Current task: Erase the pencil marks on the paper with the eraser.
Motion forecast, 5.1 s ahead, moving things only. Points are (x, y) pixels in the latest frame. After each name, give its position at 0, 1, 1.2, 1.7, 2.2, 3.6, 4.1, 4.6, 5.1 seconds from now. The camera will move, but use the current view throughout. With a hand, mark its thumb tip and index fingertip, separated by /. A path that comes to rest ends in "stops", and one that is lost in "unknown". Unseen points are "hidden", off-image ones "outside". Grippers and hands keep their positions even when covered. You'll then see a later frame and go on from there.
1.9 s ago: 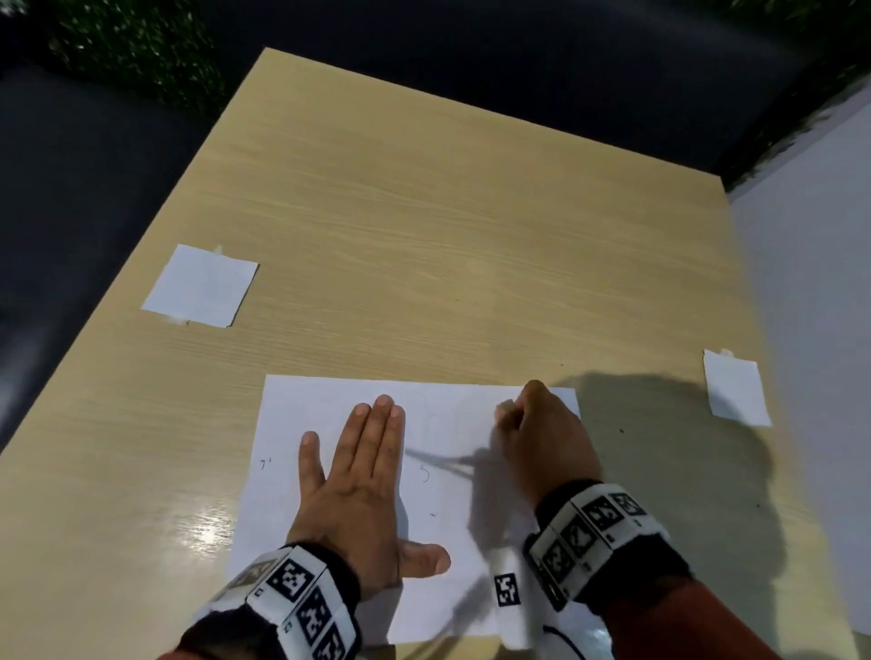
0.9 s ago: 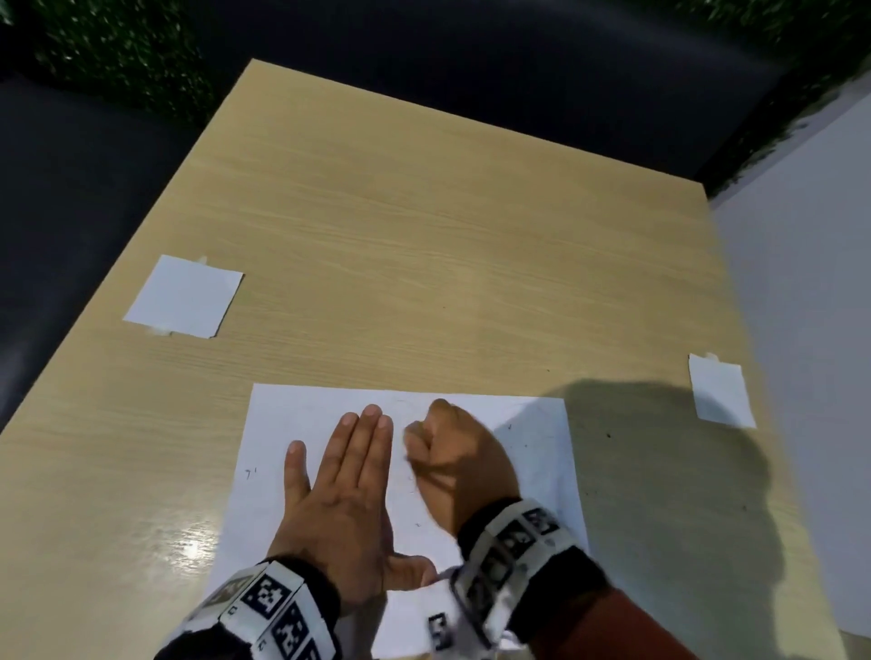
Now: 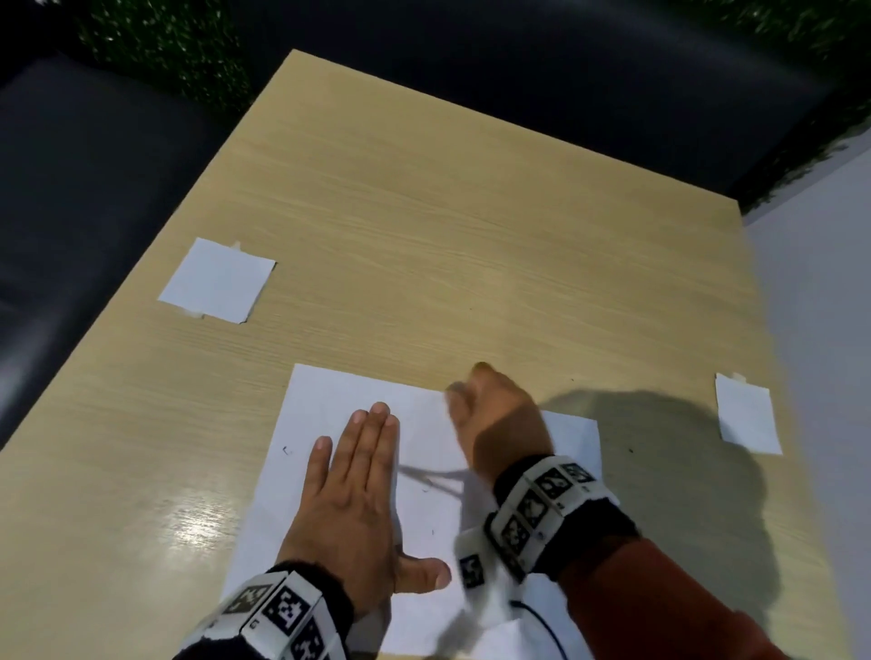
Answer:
left hand: (448, 577)/(389, 428) (443, 585)/(403, 449) (450, 576)/(405, 442) (452, 573)/(403, 429) (446, 565)/(392, 410) (457, 589)/(433, 435) (459, 599)/(432, 434) (461, 612)/(428, 438) (458, 611)/(430, 439)
right hand: (452, 382)/(464, 396) (426, 469)/(430, 478) (518, 462)/(540, 490) (542, 465)/(559, 486) (549, 491)/(563, 507) (474, 525)/(489, 543) (478, 541)/(492, 568) (541, 537)/(559, 553) (509, 604)/(521, 620)

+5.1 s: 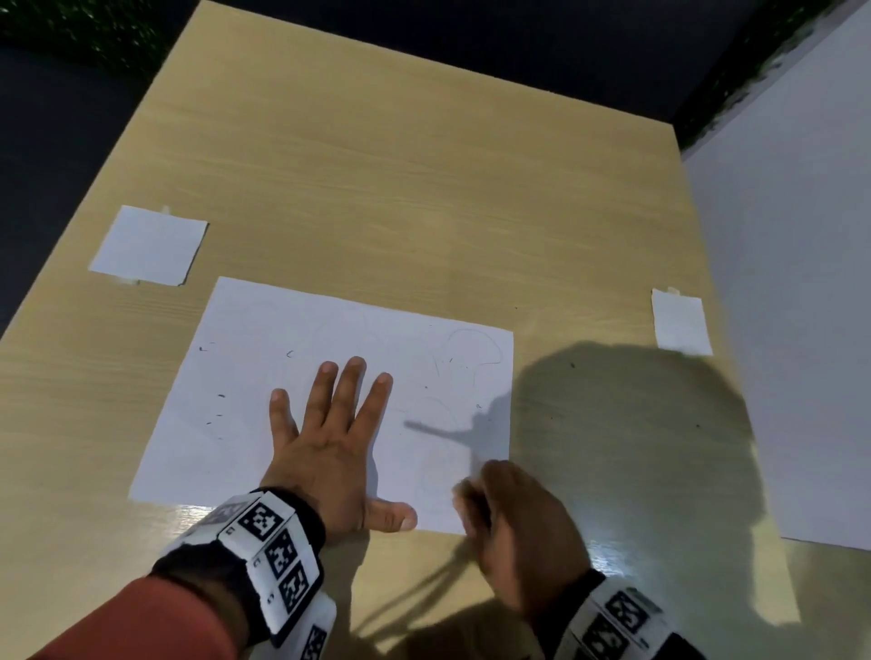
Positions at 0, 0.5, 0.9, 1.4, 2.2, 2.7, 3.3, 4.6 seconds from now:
large white paper sheet: (336, 401) (323, 388) (321, 385) (327, 397) stops
left hand: (418, 520)/(379, 373) (391, 521)/(364, 356) (439, 473)/(371, 368) (420, 518)/(365, 386) (415, 520)/(362, 393) (402, 556)/(361, 430) (389, 575)/(360, 427) (390, 572)/(357, 435)
right hand: (462, 507)/(472, 516) (496, 502)/(526, 512) (466, 447)/(482, 455) (470, 421)/(485, 437) (505, 398)/(523, 411) (393, 439)/(410, 449) (460, 358)/(477, 371) (511, 370)/(521, 380)

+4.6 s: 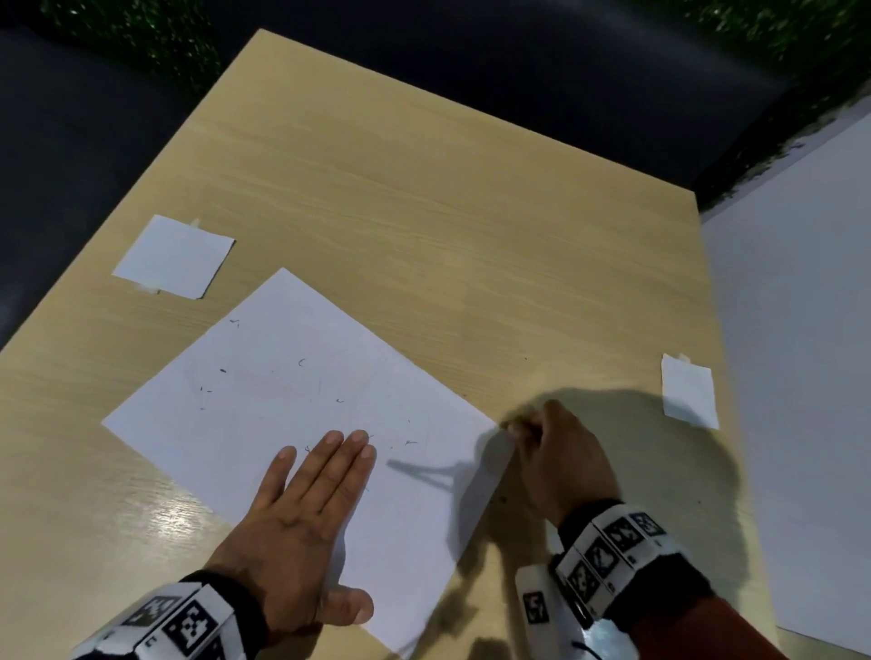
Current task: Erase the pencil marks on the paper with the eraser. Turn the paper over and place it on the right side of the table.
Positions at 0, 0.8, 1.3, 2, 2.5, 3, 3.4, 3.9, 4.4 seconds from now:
large white paper sheet: (329, 442) (329, 442) (329, 442) (329, 442) (329, 442) (329, 442) (354, 443) (375, 439) (379, 459)
left hand: (368, 623)/(352, 467) (371, 627)/(349, 477) (334, 478)/(308, 364) (334, 532)/(300, 389) (328, 531)/(299, 389) (330, 525)/(296, 386) (339, 527)/(292, 380) (231, 439)/(203, 417) (276, 456)/(221, 423)
right hand: (515, 421)/(524, 433) (443, 447)/(459, 465) (509, 428)/(523, 443) (386, 444)/(394, 455) (354, 454)/(350, 473) (383, 446)/(397, 462) (493, 456)/(507, 471) (486, 534)/(495, 526) (490, 549)/(470, 592)

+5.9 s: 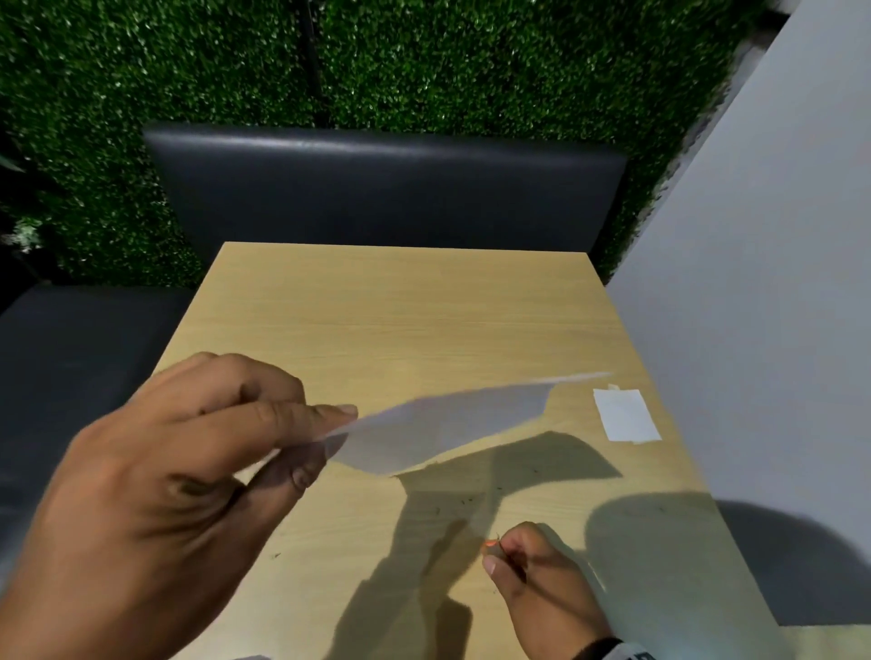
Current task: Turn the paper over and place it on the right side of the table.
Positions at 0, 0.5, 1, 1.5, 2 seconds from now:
large white paper sheet: hidden hidden (486, 337) (551, 280) (529, 320)
orange eraser: (491, 544) (543, 451) (610, 329) hidden hidden

